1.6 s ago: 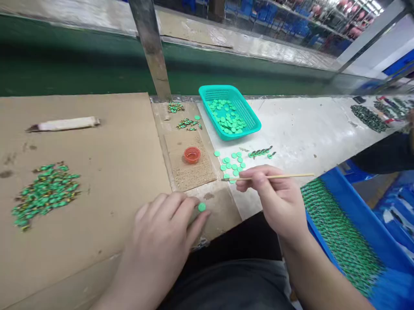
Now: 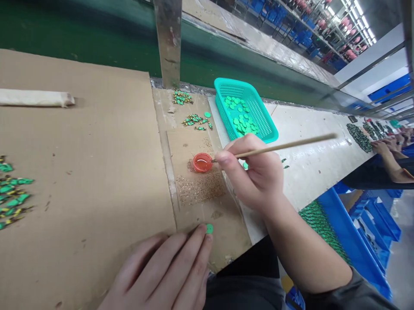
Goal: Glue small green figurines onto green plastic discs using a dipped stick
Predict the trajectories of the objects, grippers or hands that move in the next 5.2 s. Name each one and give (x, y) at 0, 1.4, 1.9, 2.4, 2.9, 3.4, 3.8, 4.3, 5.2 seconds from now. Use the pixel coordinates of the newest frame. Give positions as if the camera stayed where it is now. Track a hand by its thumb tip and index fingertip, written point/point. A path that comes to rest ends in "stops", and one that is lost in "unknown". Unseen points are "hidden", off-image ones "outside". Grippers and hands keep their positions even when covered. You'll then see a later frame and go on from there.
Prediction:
thin wooden glue stick: (273, 148) (281, 281) (279, 273) (289, 266) (285, 267) (283, 259) (285, 241) (284, 252) (289, 236)
right hand: (215, 157)/(227, 174) (227, 246)/(223, 253) (223, 242)/(221, 249) (233, 239)/(228, 245) (227, 241)/(226, 251) (228, 237)/(227, 247) (236, 230)/(236, 239) (229, 233)/(228, 244) (247, 225)/(245, 237)

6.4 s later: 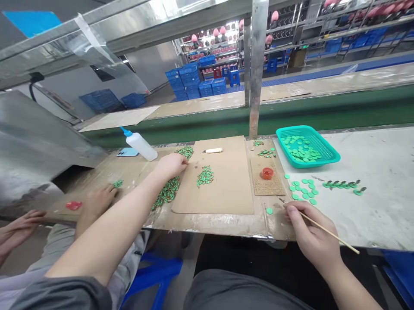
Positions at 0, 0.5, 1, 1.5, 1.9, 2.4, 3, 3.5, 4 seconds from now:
thin wooden glue stick: (320, 226) (319, 230) (304, 246) (301, 245) (364, 273) (378, 288) (338, 262) (343, 271) (321, 253)
small green and gold figurine: (188, 162) (205, 169) (259, 217) (259, 216) (245, 155) (257, 140) hidden hidden hidden
small green and gold figurine: hidden hidden hidden hidden hidden hidden hidden (192, 143) (234, 189)
left hand: (192, 165)/(188, 161) (207, 167)/(201, 172) (258, 212)/(251, 214) (260, 212)/(252, 214) (250, 153)/(241, 156) (256, 143)/(252, 140) (191, 150)/(187, 147) (197, 144)/(193, 142) (239, 190)/(233, 182)
right hand: (288, 206)/(285, 211) (287, 204)/(277, 207) (260, 224)/(260, 237) (265, 221)/(260, 228) (316, 230)/(306, 234) (326, 235)/(313, 239) (303, 239)/(297, 237) (305, 244)/(299, 241) (282, 222)/(273, 229)

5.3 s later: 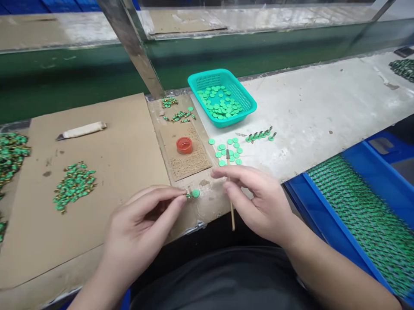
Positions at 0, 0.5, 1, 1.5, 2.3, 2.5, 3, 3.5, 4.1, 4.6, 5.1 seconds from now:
thin wooden glue stick: (231, 191) (220, 168) (223, 176) (228, 180) (202, 157) (194, 160) (217, 165) (212, 171) (240, 180) (238, 187) (274, 199)
green plastic disc: (196, 194) (196, 194) (196, 194) (196, 194) (195, 192) (195, 192) (197, 191) (194, 193) (191, 195) (180, 231) (221, 168)
small green and gold figurine: (189, 195) (192, 191) (195, 190) (197, 192) (199, 193) (199, 192) (200, 191) (195, 193) (188, 196) (163, 235) (232, 162)
left hand: (182, 197)/(185, 198) (188, 194)/(191, 194) (191, 196)/(194, 194) (192, 199)/(195, 195) (194, 196)/(198, 192) (193, 195)/(196, 192) (196, 193)/(199, 192) (196, 194)/(199, 194) (183, 195)/(185, 196) (168, 220)/(168, 225) (235, 159)/(225, 161)
right hand: (227, 184)/(213, 175) (212, 181)/(212, 180) (215, 186)/(218, 191) (213, 193)/(216, 203) (189, 182)/(207, 190) (187, 184)/(206, 193) (199, 183)/(203, 192) (196, 191)/(197, 195) (217, 187)/(223, 196) (216, 195)/(218, 205) (256, 204)/(256, 213)

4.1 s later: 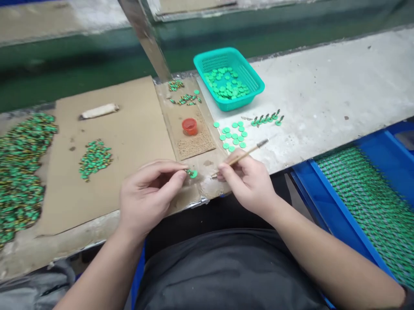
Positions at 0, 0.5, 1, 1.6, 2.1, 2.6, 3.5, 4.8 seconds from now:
thin wooden glue stick: (239, 158) (237, 166) (272, 177) (325, 180) (332, 181) (323, 194) (262, 135) (262, 149)
green plastic disc: (193, 174) (176, 203) (227, 146) hidden hidden hidden hidden hidden
green plastic disc: (217, 125) (217, 125) (217, 125) (217, 125) hidden hidden (176, 186) (191, 168)
small green and gold figurine: (189, 171) (162, 195) (231, 138) hidden hidden hidden hidden hidden
left hand: (185, 170)/(186, 171) (166, 181)/(168, 189) (233, 133)/(225, 138) (274, 109)/(270, 113) (241, 76)/(233, 85) (224, 124)/(214, 121) (176, 184)/(184, 176) (193, 173)/(189, 166)
right hand: (216, 164)/(222, 173) (215, 171)/(218, 182) (253, 179)/(253, 190) (309, 179)/(305, 189) (316, 180)/(311, 187) (304, 194)/(301, 204) (248, 139)/(231, 139) (242, 152)/(240, 152)

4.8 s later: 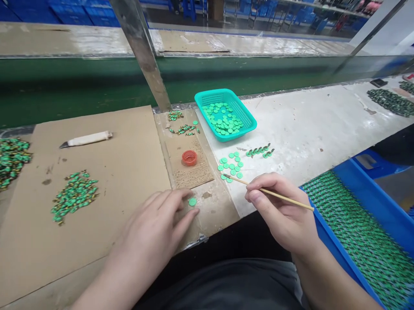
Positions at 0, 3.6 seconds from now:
thin wooden glue stick: (267, 191) (219, 202)
green plastic disc: (192, 201) (203, 200)
left hand: (195, 208)/(190, 200) (198, 245)/(203, 231)
right hand: (248, 193)/(247, 194) (198, 199)/(193, 203)

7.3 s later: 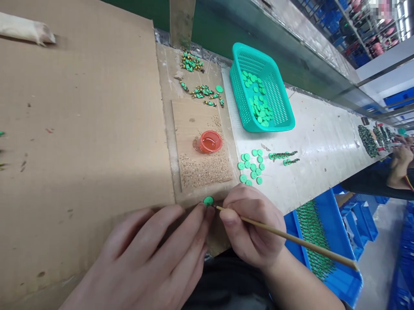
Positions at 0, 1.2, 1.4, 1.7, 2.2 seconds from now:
thin wooden glue stick: (285, 235) (284, 256) (282, 260) (287, 267) (283, 264)
green plastic disc: (208, 201) (209, 226) stops
right hand: (227, 215)/(227, 230) (250, 235)/(238, 231) (247, 240)/(239, 239) (251, 244)/(244, 248) (248, 242)/(242, 252)

